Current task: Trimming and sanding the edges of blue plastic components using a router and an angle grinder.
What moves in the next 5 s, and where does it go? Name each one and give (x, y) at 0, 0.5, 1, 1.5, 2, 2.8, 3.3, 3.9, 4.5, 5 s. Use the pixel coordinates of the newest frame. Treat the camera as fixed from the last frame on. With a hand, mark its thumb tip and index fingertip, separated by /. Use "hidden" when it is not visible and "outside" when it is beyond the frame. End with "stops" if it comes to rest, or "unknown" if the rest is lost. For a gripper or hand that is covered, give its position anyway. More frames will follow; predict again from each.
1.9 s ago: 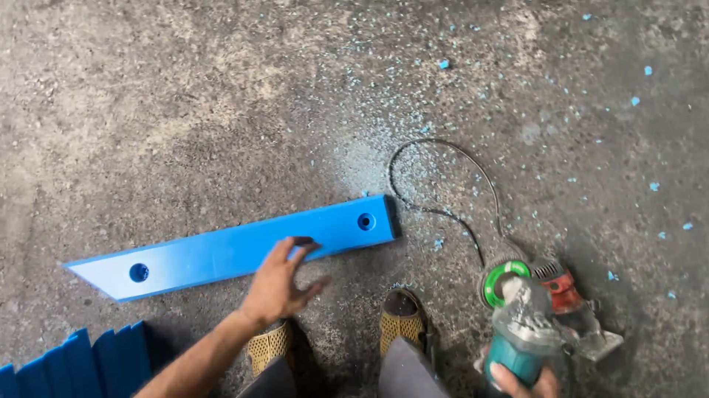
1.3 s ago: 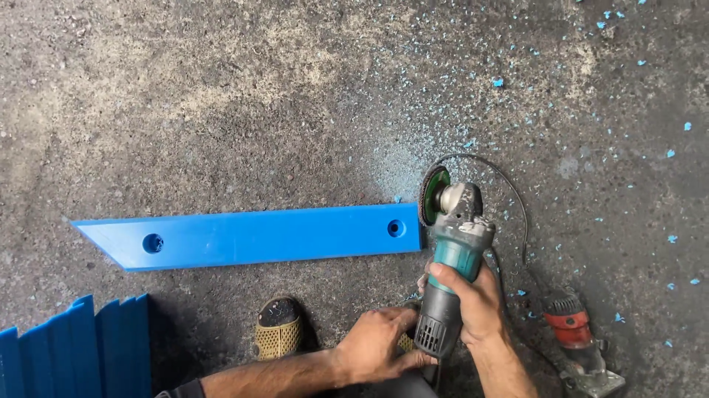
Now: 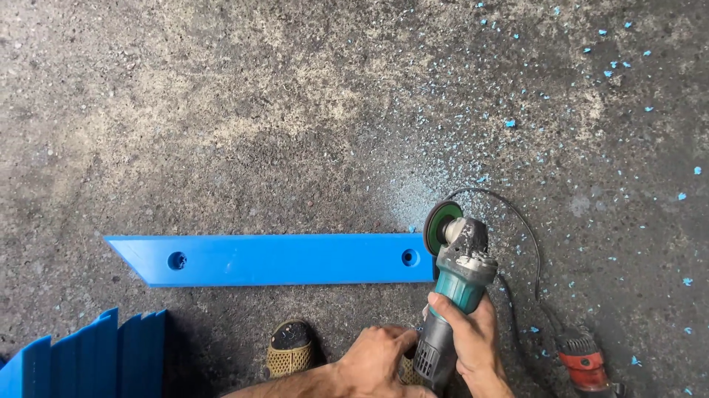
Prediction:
long blue plastic plank with two holes: (282, 260) (282, 260) (283, 255) (266, 221) (266, 222) (212, 135) (286, 234) (290, 220) (299, 219) (300, 222)
teal angle grinder with green disc: (459, 287) (456, 284) (557, 312) (461, 287) (470, 281) (579, 262) (536, 272) (391, 290) (336, 288) (332, 290)
left hand: outside/(414, 346) (374, 321)/(368, 265) (290, 289)/(293, 231) (302, 234)/(312, 201) (314, 240)/(305, 211) (219, 141)/(212, 138) (280, 230)/(283, 235) (273, 214)/(290, 240) (258, 237)/(250, 222) (260, 237)/(249, 222)
right hand: (432, 300)/(440, 290) (430, 311)/(456, 278) (546, 366)/(566, 310) (434, 312)/(461, 279) (443, 307)/(471, 276) (538, 293)/(570, 265) (504, 302)/(533, 267) (370, 316)/(396, 285) (316, 316)/(352, 278) (320, 318)/(349, 277)

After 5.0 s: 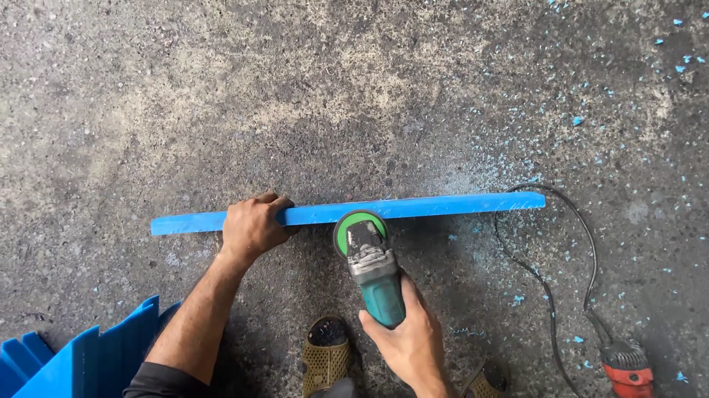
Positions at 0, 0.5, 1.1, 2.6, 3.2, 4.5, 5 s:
teal angle grinder with green disc: (379, 287) (379, 282) (378, 296) (432, 294) (494, 287) (607, 263) (593, 264)
right hand: (367, 316)/(396, 274) (358, 313)/(388, 276) (363, 316)/(399, 279) (416, 314)/(437, 293) (475, 304)/(498, 280) (580, 280)/(608, 262) (563, 267)/(584, 262)

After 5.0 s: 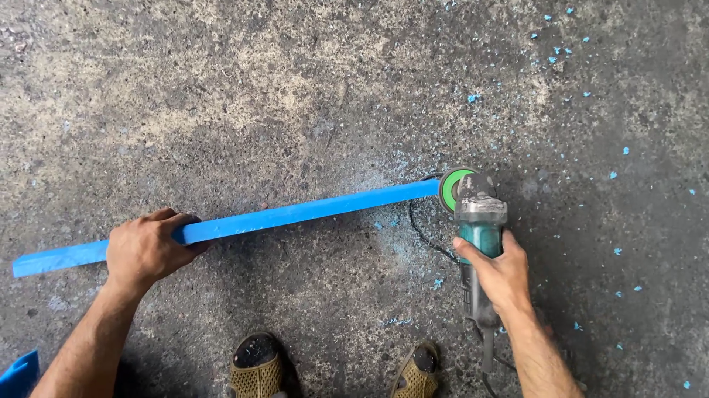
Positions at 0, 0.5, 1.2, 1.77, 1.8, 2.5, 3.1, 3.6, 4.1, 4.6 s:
teal angle grinder with green disc: (481, 234) (474, 228) (473, 218) (463, 220) (454, 219) (427, 226) (402, 233) (364, 242) (319, 250) (260, 259)
left hand: (206, 246)/(192, 222) (207, 246)/(194, 223) (212, 245)/(197, 222) (215, 245)/(199, 219) (215, 245)/(200, 219) (215, 241)/(201, 220) (207, 241)/(195, 224) (200, 238)/(195, 223) (171, 247)/(169, 229) (145, 259)/(138, 241)
right hand: (458, 242)/(475, 234) (451, 239)/(470, 233) (446, 233)/(468, 227) (441, 234)/(467, 226) (437, 236)/(464, 226) (399, 248)/(427, 234) (372, 254)/(403, 238) (335, 265)/(369, 247) (291, 276)/(334, 246) (242, 285)/(288, 257)

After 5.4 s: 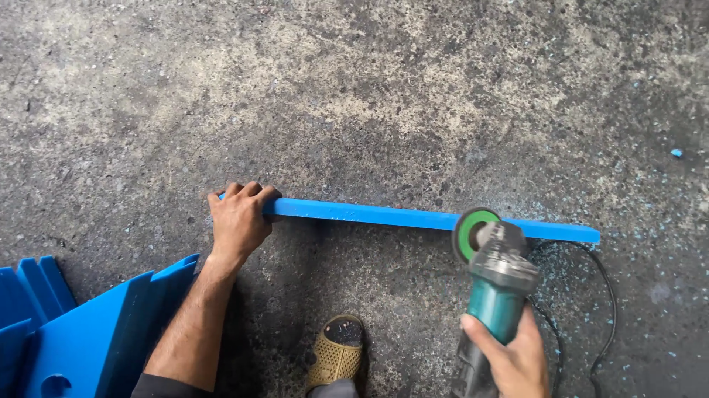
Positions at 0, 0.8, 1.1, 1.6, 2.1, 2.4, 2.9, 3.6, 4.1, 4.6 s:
long blue plastic plank with two holes: (397, 218) (509, 233) (504, 236) stops
teal angle grinder with green disc: (496, 298) (516, 298) (523, 294) (513, 290) (439, 288) (446, 291) (453, 296) (394, 289) (397, 289) (510, 303)
left hand: (275, 214)/(276, 198) (361, 230)/(362, 213) (361, 230)/(359, 214) (359, 231)/(360, 215) (353, 231)/(358, 214) (354, 230)/(356, 214) (354, 230)/(358, 216) (345, 236)/(357, 216) (353, 236)/(356, 216) (356, 236)/(356, 214)
right hand: (468, 324)/(490, 298) (493, 316)/(512, 301) (487, 312)/(513, 296) (478, 308)/(502, 295) (408, 311)/(434, 292) (425, 314)/(453, 294) (430, 315)/(462, 295) (377, 316)/(407, 287) (375, 313)/(411, 294) (480, 324)/(503, 291)

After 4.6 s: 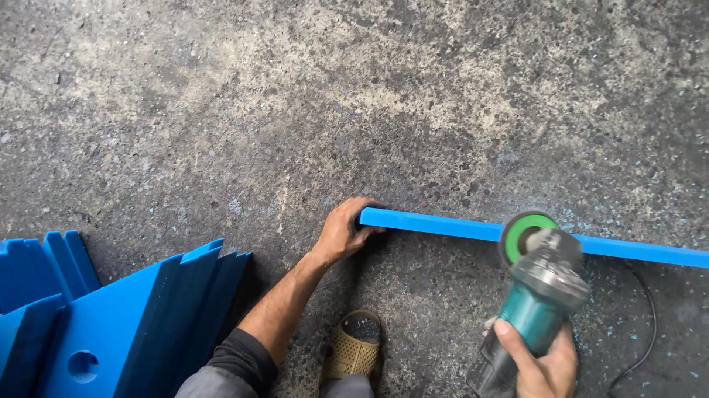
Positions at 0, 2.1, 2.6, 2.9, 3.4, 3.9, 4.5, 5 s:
long blue plastic plank with two holes: (532, 239) (489, 201) (523, 227) (528, 229) (485, 210) (449, 209) (337, 187) (345, 197)
teal angle grinder with green disc: (536, 307) hidden hidden hidden (644, 375) (628, 383) (689, 382) (674, 374)
left hand: (380, 229)/(381, 206) (385, 197)/(365, 156) (401, 230)/(393, 165) (359, 194)/(346, 150) (338, 198)/(335, 174) (462, 204)/(445, 181) (361, 156)/(331, 162) (376, 167)/(339, 166)

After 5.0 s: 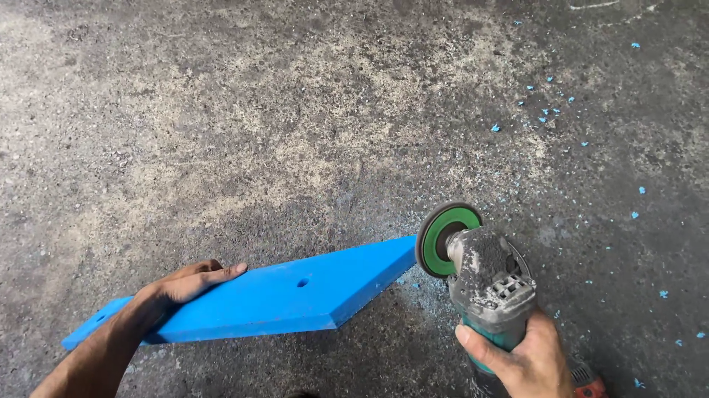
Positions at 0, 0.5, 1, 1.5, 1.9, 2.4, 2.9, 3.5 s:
long blue plastic plank with two holes: (233, 304) (231, 297) (236, 301) (262, 290) (259, 304) (251, 287) (235, 232) (238, 238)
teal angle grinder with green disc: (492, 305) (488, 309) (460, 320) (493, 313) (510, 313) (501, 311) (492, 308) (482, 314)
left hand: (239, 267)/(224, 280) (238, 264)/(224, 278) (243, 266)/(227, 281) (250, 265)/(236, 276) (274, 274)/(266, 290) (263, 286)/(254, 270) (247, 245)/(251, 231) (256, 263)/(240, 207)
right hand: (468, 334)/(475, 297) (457, 343)/(467, 305) (436, 367)/(438, 313) (459, 355)/(474, 319) (485, 341)/(492, 314) (475, 336)/(483, 299) (468, 329)/(475, 299) (457, 336)/(464, 307)

